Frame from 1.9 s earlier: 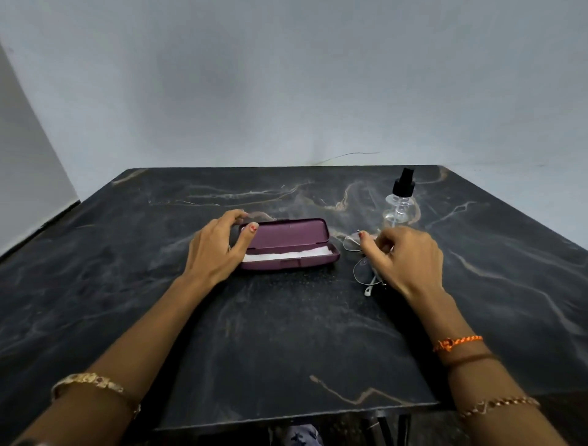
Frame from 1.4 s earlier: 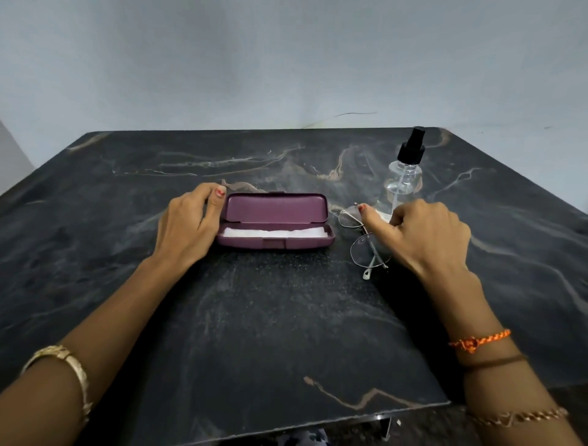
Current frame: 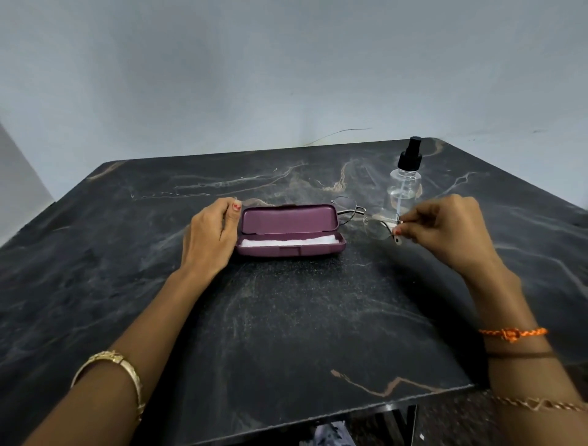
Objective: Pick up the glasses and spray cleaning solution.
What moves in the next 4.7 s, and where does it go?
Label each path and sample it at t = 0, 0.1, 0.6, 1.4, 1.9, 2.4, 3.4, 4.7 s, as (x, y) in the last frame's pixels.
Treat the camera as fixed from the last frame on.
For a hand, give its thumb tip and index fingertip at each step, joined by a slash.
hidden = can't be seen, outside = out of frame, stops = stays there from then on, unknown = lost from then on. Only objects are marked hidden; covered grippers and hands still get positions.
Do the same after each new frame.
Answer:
metal-framed glasses: (367, 221) (368, 214) (340, 159) (253, 169) (260, 167) (279, 168) (331, 153) (349, 129)
clear spray bottle with black nozzle: (405, 183) (405, 183) (405, 183) (405, 183) (405, 183) (405, 183) (405, 183) (362, 173)
left hand: (235, 199)/(240, 204) (234, 199)/(240, 203) (213, 167)/(226, 159) (189, 155)/(203, 156) (187, 163)/(194, 161) (215, 164)/(220, 157) (285, 155)/(291, 151) (307, 127)/(311, 129)
right hand: (392, 229)/(396, 224) (394, 218)/(398, 214) (394, 166)/(393, 167) (305, 168)/(300, 163) (314, 157)/(310, 156) (340, 144)/(336, 148) (398, 149)/(405, 119) (345, 176)/(356, 118)

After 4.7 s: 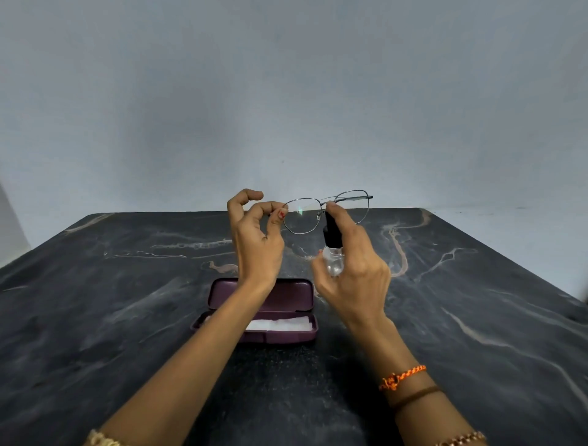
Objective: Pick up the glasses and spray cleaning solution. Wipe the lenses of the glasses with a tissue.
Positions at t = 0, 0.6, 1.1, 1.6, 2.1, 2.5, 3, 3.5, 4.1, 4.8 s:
metal-framed glasses: (326, 206) (326, 208) (330, 209) (329, 208) (331, 208) (330, 207) (328, 205) (317, 201) (192, 182) (160, 221)
clear spray bottle with black nozzle: (334, 257) (339, 260) (340, 257) (343, 257) (349, 257) (379, 253) (386, 253) (378, 261) (379, 272) (379, 272)
left hand: (283, 203)/(287, 206) (283, 205)/(287, 208) (287, 205)/(291, 209) (287, 203)/(290, 207) (286, 204)/(290, 207) (285, 203)/(290, 208) (283, 205)/(287, 208) (271, 203)/(277, 206) (127, 183)/(140, 186) (94, 243)/(111, 239)
right hand: (319, 255)/(329, 201) (322, 256)/(329, 212) (320, 253)/(330, 209) (324, 252)/(334, 208) (326, 248)/(348, 202) (363, 236)/(391, 200) (370, 236)/(411, 203) (366, 255)/(396, 216) (295, 259)/(298, 247) (274, 318)/(298, 312)

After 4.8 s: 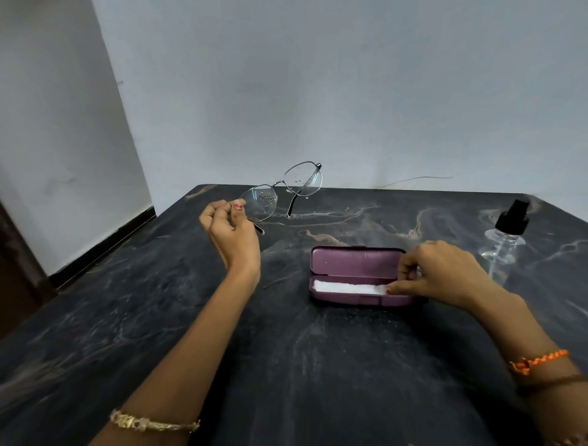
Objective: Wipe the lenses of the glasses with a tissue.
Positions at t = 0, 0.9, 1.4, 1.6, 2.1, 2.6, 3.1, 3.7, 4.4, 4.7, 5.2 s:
metal-framed glasses: (280, 189) (286, 194) (298, 191) (310, 193) (342, 210) (368, 219) (364, 223) (374, 227) (360, 220) (375, 223) (373, 221)
white tissue: (351, 288) (364, 282) (376, 230) (382, 220) (381, 220) (385, 222) (380, 230) (386, 235) (379, 227) (393, 224) (389, 228)
left hand: (233, 203)/(242, 201) (241, 204)/(248, 203) (252, 198)/(261, 199) (262, 197)/(271, 199) (291, 206)/(298, 208) (317, 217)/(324, 215) (311, 213)/(319, 210) (325, 219)/(331, 218) (314, 211)/(321, 216) (325, 219)/(331, 220) (321, 217)/(328, 214)
right hand: (378, 283)/(402, 281) (384, 271)/(400, 279) (400, 217)/(380, 216) (411, 209)/(383, 208) (416, 221)/(396, 210) (401, 214)/(407, 209) (409, 209)/(382, 212) (406, 212)/(393, 214) (402, 211)/(386, 209) (407, 209)/(406, 199) (408, 212)/(398, 205)

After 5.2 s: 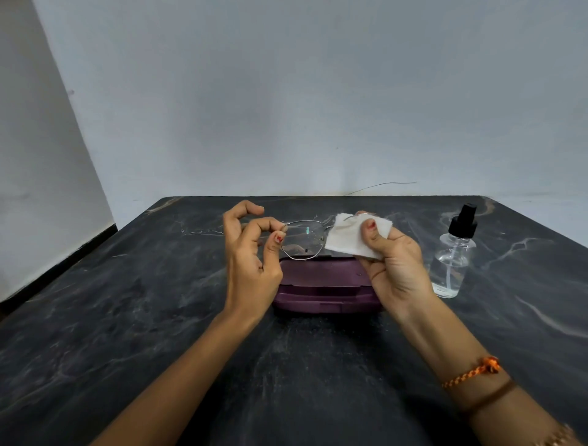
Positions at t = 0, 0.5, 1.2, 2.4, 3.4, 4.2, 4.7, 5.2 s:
metal-framed glasses: (331, 232) (336, 229) (330, 226) (341, 229) (330, 224) (332, 227) (343, 229) (329, 226)
white tissue: (355, 235) (360, 237) (356, 234) (375, 230) (361, 232) (351, 242) (370, 230) (350, 242)
left hand: (279, 230)/(286, 227) (284, 232)/(289, 228) (275, 223)/(282, 218) (285, 228)/(290, 223) (274, 218)/(280, 215) (274, 221)/(282, 215) (290, 229)/(296, 226) (275, 215)/(281, 207)
right hand: (363, 221)/(354, 215) (358, 225)/(364, 211) (359, 226)/(355, 215) (380, 215)/(376, 216) (364, 215)/(351, 222) (348, 227)/(339, 226) (375, 212)/(375, 216) (348, 225)/(344, 227)

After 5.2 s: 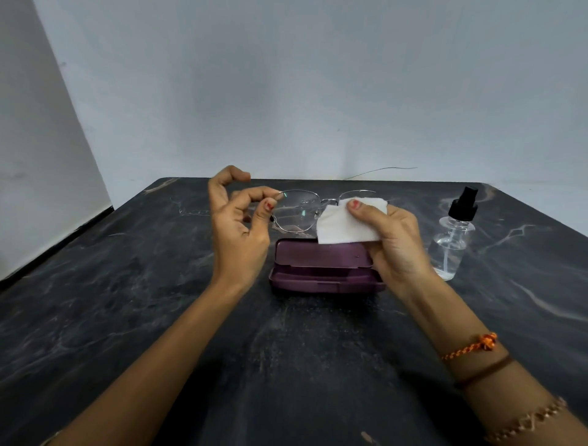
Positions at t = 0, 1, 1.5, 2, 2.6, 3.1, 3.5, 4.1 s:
metal-framed glasses: (329, 205) (333, 206) (324, 205) (303, 187) (318, 187) (321, 187) (316, 186) (324, 188)
white tissue: (349, 222) (353, 221) (354, 223) (373, 212) (329, 230) (328, 222) stops
left hand: (274, 193)/(280, 184) (279, 198)/(288, 187) (271, 198)/(282, 189) (254, 189)/(262, 185) (272, 197)/(282, 188) (274, 202)/(281, 195) (266, 205)/(275, 198) (275, 204)/(283, 200)
right hand: (348, 205)/(343, 207) (353, 207)/(343, 208) (351, 206)/(346, 211) (377, 197)/(371, 206) (339, 215)/(328, 218) (348, 210)/(332, 203) (349, 210)/(342, 205) (349, 209)/(335, 202)

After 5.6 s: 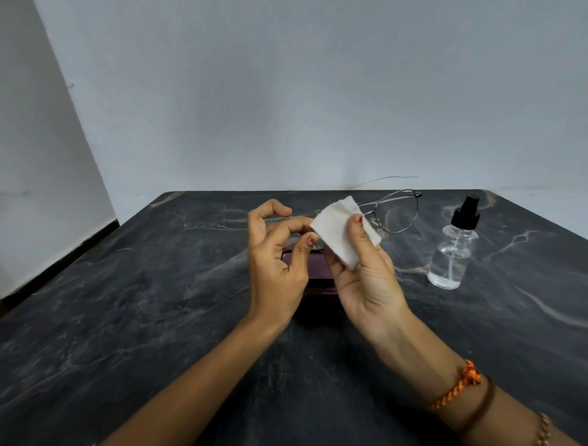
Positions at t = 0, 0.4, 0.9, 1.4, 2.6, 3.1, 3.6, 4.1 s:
metal-framed glasses: (367, 217) (371, 221) (377, 207) (375, 211) (376, 213) (376, 211) (374, 226) (358, 202)
white tissue: (343, 231) (337, 229) (350, 220) (347, 233) (338, 244) (353, 224) (334, 238) (343, 237)
left hand: (313, 231)/(316, 215) (307, 221)/(310, 207) (327, 235)/(325, 228) (312, 219)/(317, 206) (305, 226)/(309, 217) (315, 221)/(317, 213) (315, 225)/(312, 219) (300, 209)/(299, 205)
right hand: (353, 219)/(335, 210) (339, 219)/(328, 207) (360, 207)/(345, 200) (342, 223)/(339, 219) (327, 235)/(325, 227) (356, 208)/(346, 205) (329, 231)/(320, 216) (334, 224)/(330, 227)

